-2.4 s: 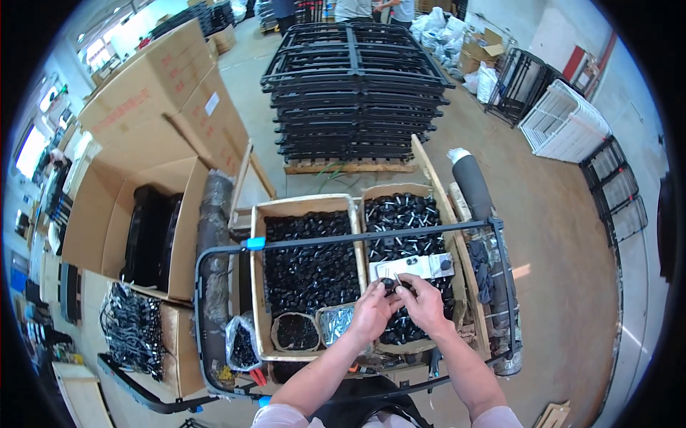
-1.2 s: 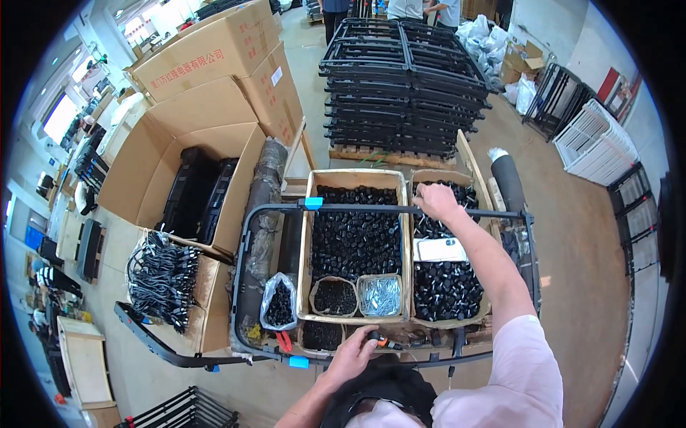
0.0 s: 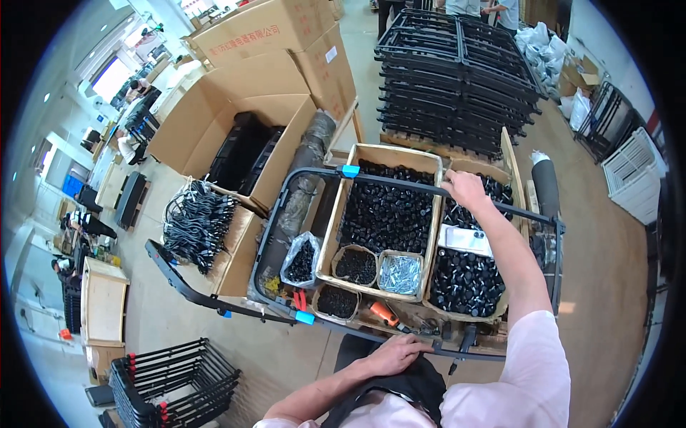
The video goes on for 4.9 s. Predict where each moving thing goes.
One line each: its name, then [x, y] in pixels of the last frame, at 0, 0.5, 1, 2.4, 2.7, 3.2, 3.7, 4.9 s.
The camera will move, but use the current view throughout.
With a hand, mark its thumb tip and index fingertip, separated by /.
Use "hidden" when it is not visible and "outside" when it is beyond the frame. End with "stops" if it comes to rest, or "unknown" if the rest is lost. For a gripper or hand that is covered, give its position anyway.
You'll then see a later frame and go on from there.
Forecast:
black tubular metal frame with blue clips: [407, 265] [401, 260] [397, 258] [390, 262] [395, 263] [382, 264] stops
left hand: [417, 356]/[429, 348] [424, 355]/[430, 349] [418, 353]/[429, 341] [432, 350]/[439, 332] [426, 355]/[437, 334] [425, 358]/[431, 341] stops
right hand: [444, 185]/[448, 179] [451, 186]/[462, 190] [448, 175]/[459, 173] [457, 183]/[462, 172] [457, 169]/[468, 164] [454, 185]/[469, 177] [468, 182]/[469, 177] [469, 183]/[470, 182]

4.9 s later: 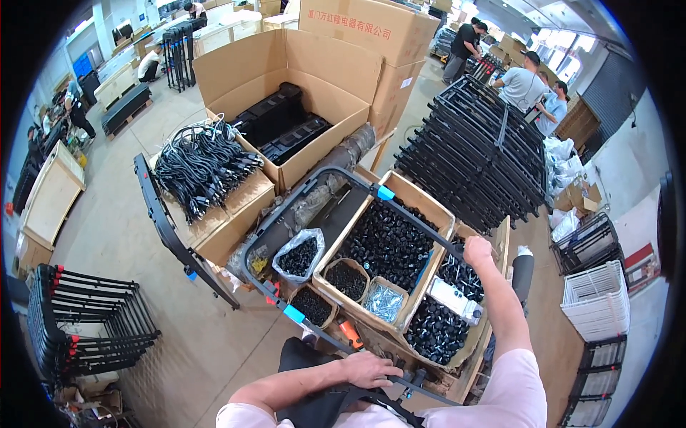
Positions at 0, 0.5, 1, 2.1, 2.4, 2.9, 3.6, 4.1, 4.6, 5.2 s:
black tubular metal frame with blue clips: [375, 289] [376, 292] [386, 275] [402, 288] [404, 293] [400, 287] [389, 287] stops
black power cord: hidden hidden hidden hidden hidden [185, 172] [173, 164] [140, 113] [291, 274] [310, 296]
left hand: [390, 385]/[401, 374] [390, 381]/[402, 369] [400, 377]/[393, 365] [343, 353]/[350, 340] [319, 303]/[326, 294] [195, 164]/[191, 168] [179, 149]/[181, 155] [140, 97]/[148, 98] [288, 289]/[294, 287] [307, 312]/[310, 310]
right hand: [466, 249]/[467, 249] [456, 249]/[462, 242] [453, 243]/[460, 237] [403, 382]/[416, 374] [415, 391]/[422, 381] [409, 385]/[416, 384] [400, 382]/[410, 370] [402, 385]/[406, 375] [389, 376]/[400, 376] [368, 349]/[371, 351]

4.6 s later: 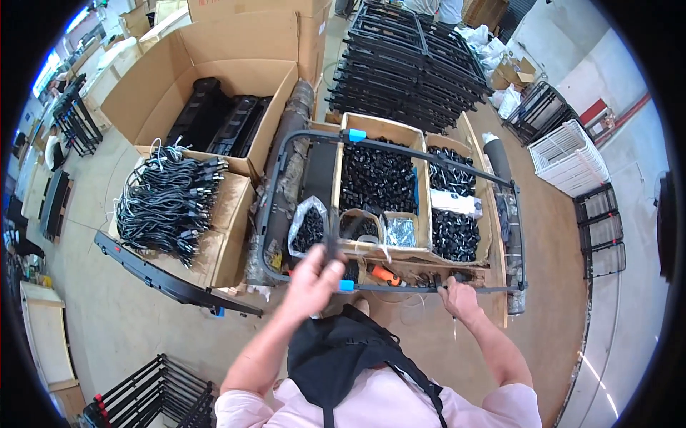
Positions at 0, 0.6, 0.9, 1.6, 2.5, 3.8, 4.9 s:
black power cord: [330, 248] [351, 258] [382, 259] [400, 267] [432, 352] [367, 355] [296, 308]
left hand: [337, 263]/[338, 259] [359, 274]/[357, 271] [376, 283]/[362, 276] [401, 284]/[394, 297] [362, 352]/[358, 320] [359, 350]/[364, 336] [289, 285]/[296, 290]
right hand: [441, 292]/[449, 287] [419, 277]/[419, 277] [436, 216]/[419, 210] [465, 209]/[454, 206] [483, 282]/[466, 282] [366, 357]/[360, 356] [300, 313]/[298, 320]

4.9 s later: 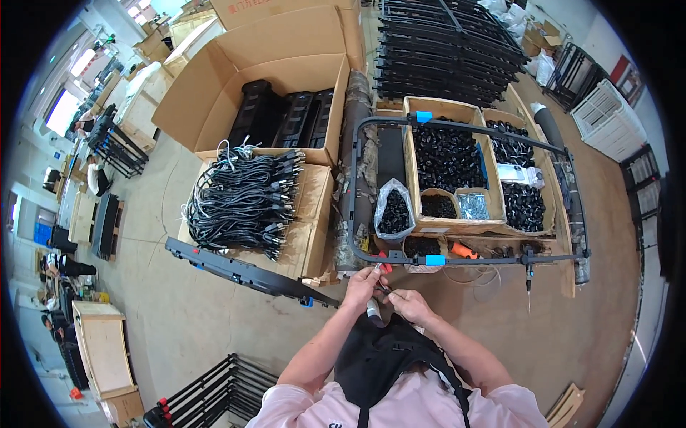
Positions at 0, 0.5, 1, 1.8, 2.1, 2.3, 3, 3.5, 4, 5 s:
black power cord: [386, 291] [385, 287] [388, 298] [375, 288] [379, 279] [383, 278] [377, 261] [377, 260] [383, 267] [384, 267]
left hand: [378, 269]/[384, 273] [373, 278]/[369, 272] [391, 310]/[390, 302] [367, 305]/[374, 307] [377, 295]/[382, 293] [381, 294]/[386, 295] [379, 270]/[382, 272] [383, 270]/[387, 272] stops
right hand: [391, 296]/[387, 303] [390, 284]/[382, 291] [387, 271]/[378, 277] [381, 240]/[381, 246] [391, 204]/[387, 211] [373, 205]/[375, 211] [367, 221]/[372, 228] [365, 222]/[369, 224] [398, 203]/[399, 202] [405, 196]/[407, 197]

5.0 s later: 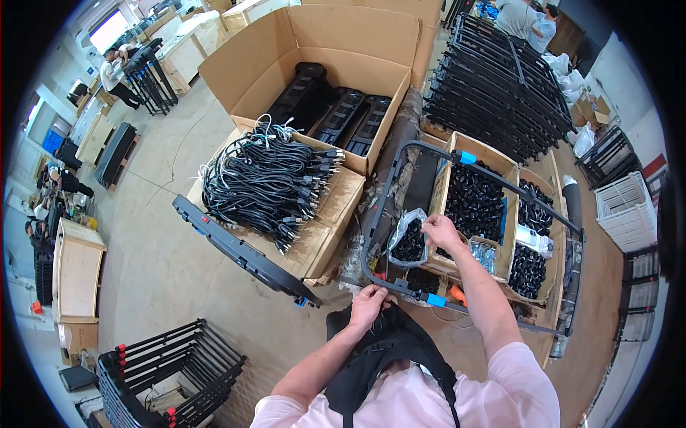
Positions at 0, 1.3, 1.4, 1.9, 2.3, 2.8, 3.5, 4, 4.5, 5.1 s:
black power cord: [384, 289] [380, 309] [378, 309] [370, 312] [369, 314] [377, 301] [377, 296] [374, 295] stops
small black cord clip: [424, 223] [384, 294] [384, 295] [382, 293] [381, 295] [381, 295] [380, 294] [375, 294] [374, 292] [374, 300]
left hand: [384, 288]/[388, 292] [385, 285]/[386, 289] [384, 285]/[386, 290] [380, 288]/[381, 292] [380, 291]/[382, 296] [376, 299]/[377, 294] [377, 300]/[380, 300] [376, 299]/[379, 299] [374, 299]/[376, 300] [370, 301]/[372, 301]
right hand: [424, 227]/[425, 228] [387, 302]/[387, 295] [389, 305]/[389, 299] [388, 291]/[386, 287] [387, 292]/[384, 290] [378, 301]/[376, 293] [388, 297]/[386, 290] [382, 297]/[379, 293] [381, 297]/[382, 293] [379, 314]/[381, 308]

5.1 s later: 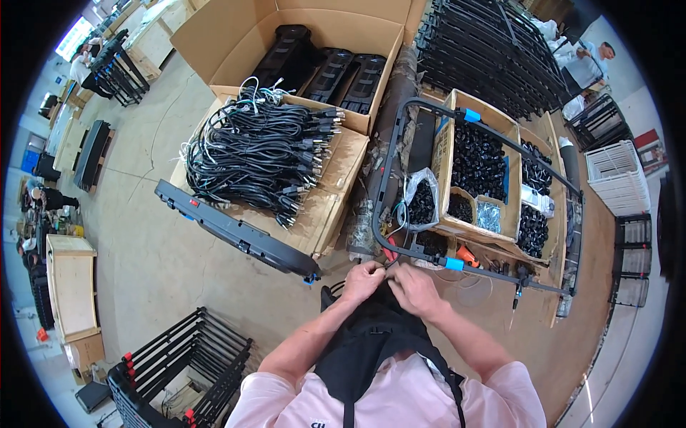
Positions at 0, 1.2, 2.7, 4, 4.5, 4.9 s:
black power cord: [384, 270] [375, 290] [372, 267] [378, 263] [375, 263] [392, 258]
red-handled pliers: [390, 249] [399, 290] [395, 296] [387, 284] [394, 280] [402, 286]
left hand: [382, 271]/[382, 271] [385, 267]/[388, 270] [391, 253]/[390, 262] [408, 221]/[395, 220] stops
right hand: [395, 286]/[395, 278] [397, 307]/[406, 283] [383, 310]/[408, 280] [375, 295]/[399, 269] [385, 298]/[389, 281] [394, 300]/[398, 294]

